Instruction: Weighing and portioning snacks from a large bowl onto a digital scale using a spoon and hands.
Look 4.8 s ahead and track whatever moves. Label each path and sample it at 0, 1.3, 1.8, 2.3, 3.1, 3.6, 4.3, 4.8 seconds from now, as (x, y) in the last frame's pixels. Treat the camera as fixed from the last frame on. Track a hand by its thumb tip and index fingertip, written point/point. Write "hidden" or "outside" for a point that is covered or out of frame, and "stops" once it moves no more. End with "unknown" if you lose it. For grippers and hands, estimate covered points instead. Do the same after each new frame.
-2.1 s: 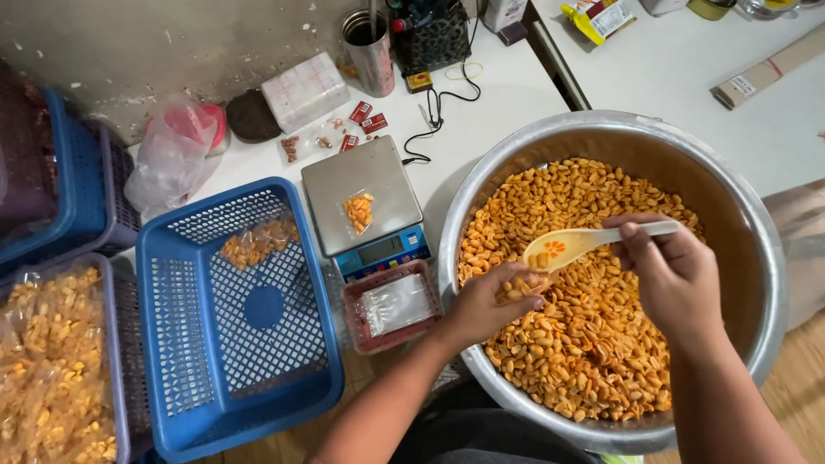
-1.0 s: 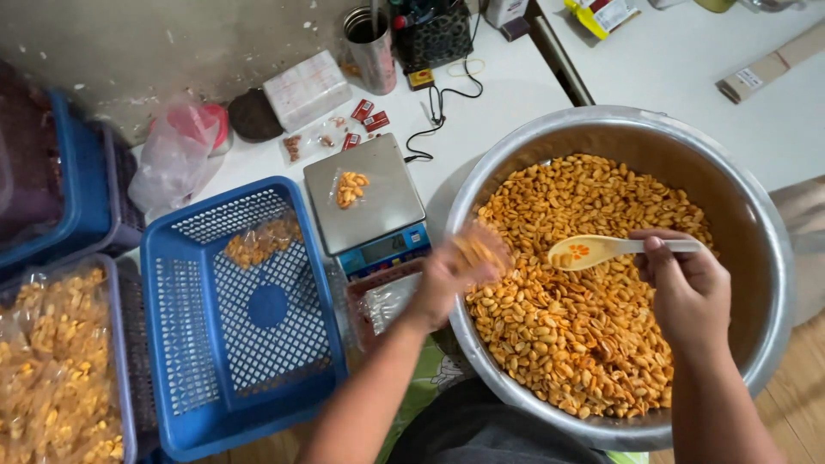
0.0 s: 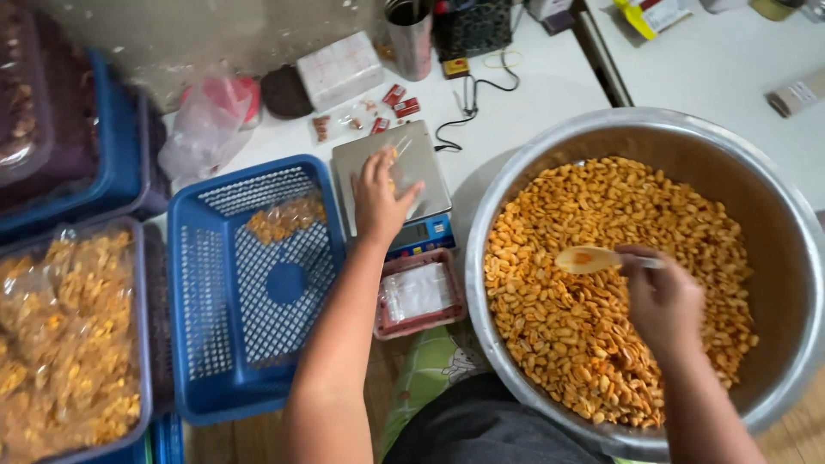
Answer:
cream plastic spoon: (606, 259) (667, 256) (660, 257) (653, 258) (615, 246) (605, 254) (617, 266) (607, 251)
small clear snack bag: (391, 157) (380, 176) (306, 187) hidden hidden hidden hidden hidden
small clear snack bag: hidden (380, 177) (305, 187) hidden hidden hidden hidden hidden
small clear snack bag: hidden hidden hidden hidden (424, 277) (552, 278) (392, 191) (394, 199)
left hand: (421, 184)/(393, 149) (392, 179)/(398, 172) (294, 180)/(289, 179) (288, 210)/(260, 187) (417, 274)/(426, 269) (556, 295)/(553, 283) (415, 212)/(406, 185) (410, 305)/(417, 287)
right hand: (629, 263)/(619, 254) (713, 253)/(696, 251) unknown

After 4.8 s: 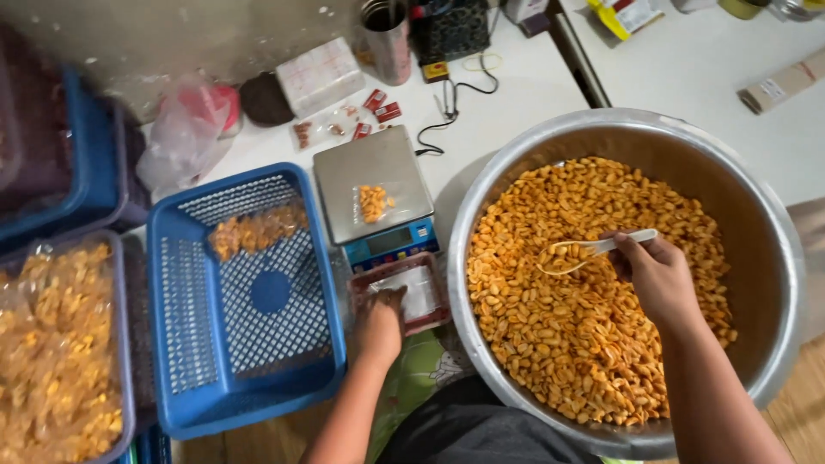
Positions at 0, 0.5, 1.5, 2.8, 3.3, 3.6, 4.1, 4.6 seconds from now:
cream plastic spoon: (586, 249) (589, 232) (571, 248) (644, 245) (645, 239) (630, 234) (533, 242) (577, 227)
small clear snack bag: (374, 202) (374, 202) (385, 202) hidden (281, 219) (297, 247) stops
small clear snack bag: hidden (507, 271) (362, 173) (359, 179) (281, 219) (280, 234) hidden hidden
left hand: (395, 308)/(402, 290) (508, 285)/(510, 279) (392, 196)/(386, 180) (404, 218)/(410, 211) (273, 208)/(252, 209) (273, 231)/(285, 225) (409, 314)/(409, 298) (455, 264)/(467, 271)
right hand: (622, 233)/(603, 240) (626, 220)/(605, 221) (596, 242)/(586, 246) (686, 236)/(669, 236) (699, 230)/(678, 229) (672, 223)/(658, 220) (552, 235)/(541, 239) (602, 212)/(584, 215)

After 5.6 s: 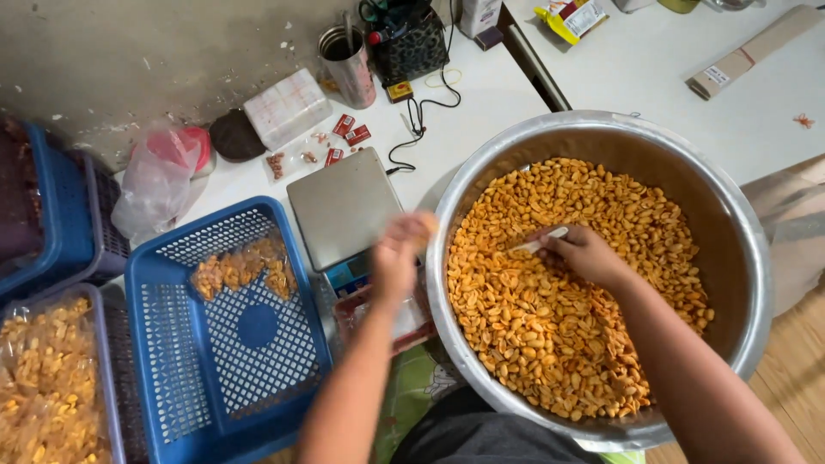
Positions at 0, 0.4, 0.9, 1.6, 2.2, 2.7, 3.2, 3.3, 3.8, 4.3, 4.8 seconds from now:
cream plastic spoon: (534, 242) (545, 236) (543, 234) (553, 228) (531, 250) (553, 233) (533, 243) (544, 238) (572, 230) (593, 234) (603, 225)
small clear snack bag: (420, 228) (347, 222) (347, 222) (347, 222) (358, 219) (481, 277) (459, 288) (488, 300) (502, 294) (335, 209) (268, 277)
small clear snack bag: hidden hidden (384, 286) (500, 283) (336, 196) (324, 204) (324, 204) (324, 204) (324, 204) (324, 195) (268, 273)
left hand: (418, 230)/(426, 225) (395, 278)/(386, 267) (376, 285)/(386, 280) (514, 294)/(518, 272) (376, 223)/(368, 208) (488, 288)/(487, 255) (500, 300)/(494, 272) (504, 317)/(507, 277) (504, 301)/(512, 283) (347, 217)/(346, 196) (272, 289)/(265, 278)
right hand: (548, 241)/(538, 243) (567, 221)/(554, 224) (570, 215)/(553, 223) (589, 213)/(569, 213) (551, 239)/(543, 245) (579, 224)/(566, 220) (560, 233)/(550, 230) (572, 230)/(556, 231) (616, 221)/(601, 215) (633, 223)/(621, 220) (654, 210)/(635, 215)

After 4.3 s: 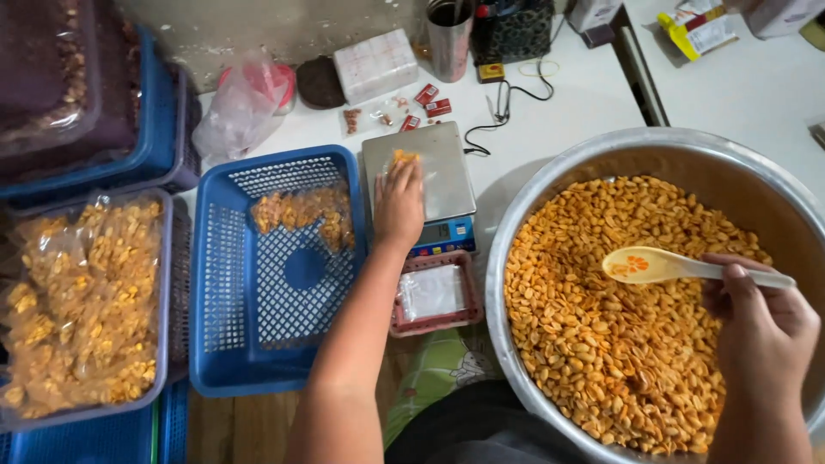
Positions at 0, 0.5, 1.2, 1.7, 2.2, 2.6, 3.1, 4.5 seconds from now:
cream plastic spoon: (681, 267) (683, 261) (603, 259) (645, 258) (655, 265) (645, 263) (650, 279) (661, 269)
small clear snack bag: (415, 177) (330, 226) (322, 238) stops
small clear snack bag: (404, 161) (326, 223) hidden hidden hidden hidden hidden hidden
small clear snack bag: hidden hidden hidden (495, 279) (569, 298) (464, 202) (401, 193) hidden
left hand: (417, 188)/(421, 168) (325, 239)/(321, 227) (429, 311)/(435, 288) (505, 270)/(510, 273) (587, 317)/(590, 295) (483, 201)/(480, 202) (426, 309)/(432, 284) (453, 165)/(456, 161)
right hand: (732, 266)/(718, 259) (748, 259)/(723, 260) (625, 255)/(615, 252) (680, 249)/(661, 247) (707, 265)/(678, 258) (681, 274)/(664, 272) (687, 273)/(668, 273) (696, 283)/(687, 267)

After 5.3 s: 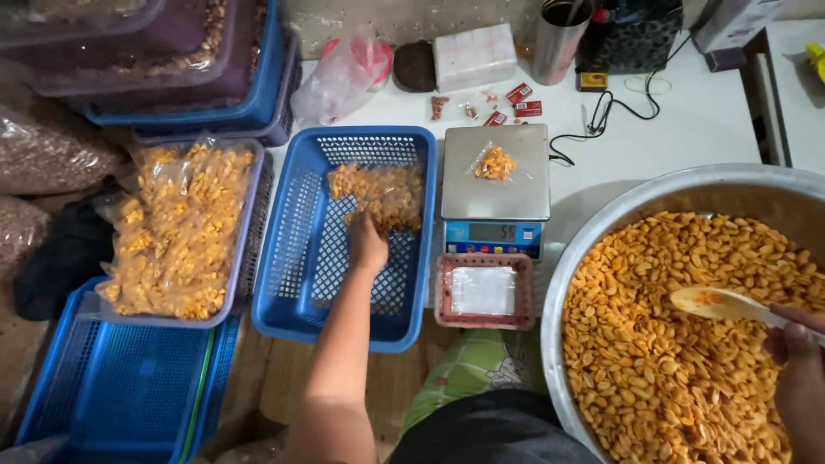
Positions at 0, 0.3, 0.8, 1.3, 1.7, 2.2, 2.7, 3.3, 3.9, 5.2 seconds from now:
cream plastic spoon: (741, 308) (772, 272) (717, 319) (729, 316) (719, 311) (767, 301) (765, 318) (781, 316) (686, 321) (770, 323)
small clear snack bag: (370, 217) (383, 196) hidden hidden hidden hidden hidden hidden hidden hidden
small clear snack bag: (494, 164) (494, 164) (494, 164) (494, 164) (494, 164) (494, 164) (547, 221) (644, 325) (484, 176) (477, 163)
small clear snack bag: hidden hidden hidden (504, 260) (627, 322) (593, 290) (536, 166) (493, 181) hidden (535, 229)
left hand: (370, 229)/(367, 204) (392, 210)/(376, 186) (479, 304)/(487, 286) (509, 266)/(515, 266) (635, 336)/(634, 325) (582, 280)/(598, 290) (539, 172)/(529, 141) (646, 353)/(667, 304) (510, 193)/(505, 172) (541, 228)/(551, 228)
right hand: (798, 317)/(777, 308) (800, 300)/(793, 274) (764, 325)/(738, 319) (782, 317)/(750, 312) (785, 331)/(749, 316) outside/(807, 297) outside/(803, 313) outside/(819, 318) (728, 326)/(704, 322) outside/(806, 328)

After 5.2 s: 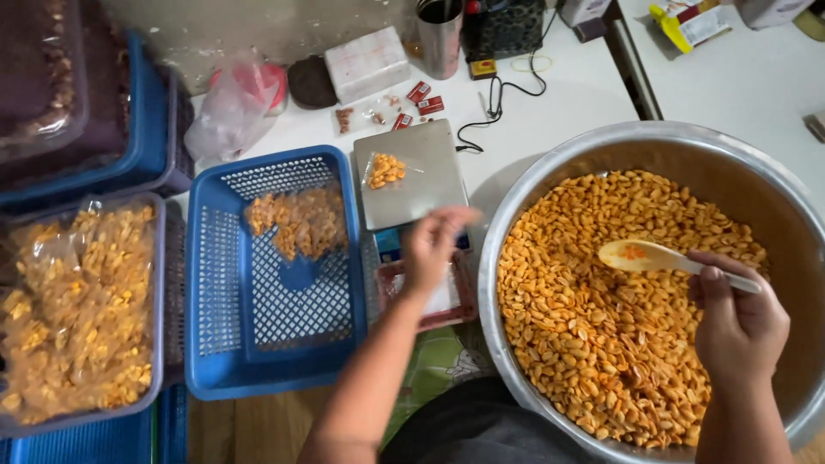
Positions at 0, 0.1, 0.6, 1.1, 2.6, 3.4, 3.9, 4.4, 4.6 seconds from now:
cream plastic spoon: (666, 260) (660, 262) (667, 256) (638, 241) (632, 255) (662, 244) (662, 246) (609, 258) (622, 280)
small clear snack bag: (385, 170) (385, 170) (316, 200) (276, 226) hidden hidden hidden hidden hidden
small clear snack bag: (454, 222) (441, 216) (389, 195) (389, 195) (389, 195) (395, 209) (266, 247) stops
small clear snack bag: hidden hidden hidden hidden (562, 289) (392, 163) stops
left hand: (458, 220)/(468, 218) (431, 210)/(436, 202) (303, 196)/(285, 188) (304, 239)/(278, 213) (570, 307)/(569, 285) (392, 206)/(394, 201) (285, 247)/(266, 233) (417, 305)/(440, 290) (419, 293)/(431, 279)
right hand: (710, 265)/(694, 257) (703, 265)/(686, 259) (727, 261)/(704, 252) (682, 246)/(671, 233) (681, 252)/(655, 248) (724, 245)/(708, 238) (650, 227)/(647, 201) (629, 255)/(611, 256) (656, 264)/(633, 272)

